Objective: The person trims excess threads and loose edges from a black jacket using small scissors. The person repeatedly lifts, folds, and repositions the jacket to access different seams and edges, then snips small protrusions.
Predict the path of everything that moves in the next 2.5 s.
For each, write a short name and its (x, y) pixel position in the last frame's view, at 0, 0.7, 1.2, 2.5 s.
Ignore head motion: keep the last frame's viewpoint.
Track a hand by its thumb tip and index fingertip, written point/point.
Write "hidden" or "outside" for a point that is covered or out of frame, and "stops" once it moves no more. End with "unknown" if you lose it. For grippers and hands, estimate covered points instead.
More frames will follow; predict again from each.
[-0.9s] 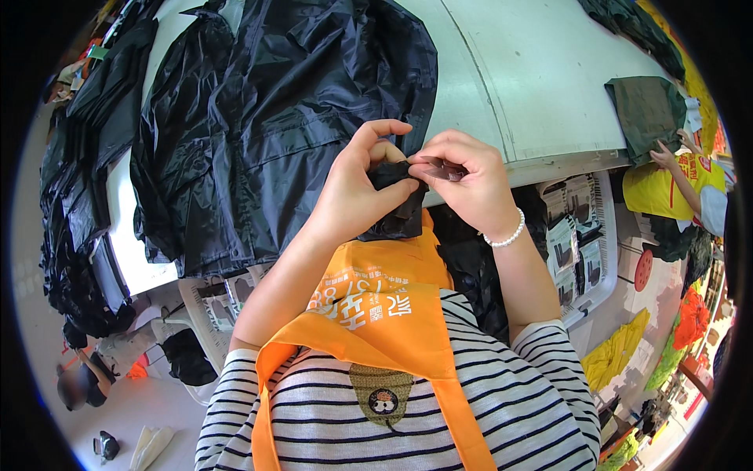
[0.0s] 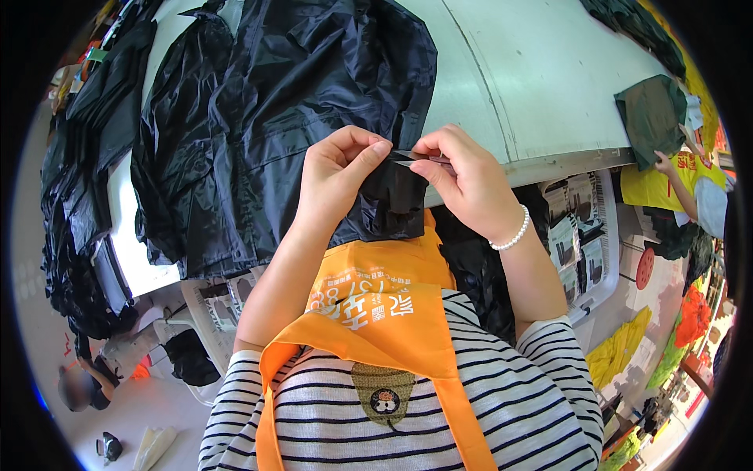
small thread scissors: (424, 160) (445, 171) hidden (470, 196)
left hand: (383, 144)/(383, 146) (358, 142)/(364, 152) (351, 203)/(326, 133) (361, 163)/(342, 168)
right hand: (414, 168)/(426, 158) (413, 202)/(413, 154) (411, 146)/(429, 140) (416, 201)/(423, 170)

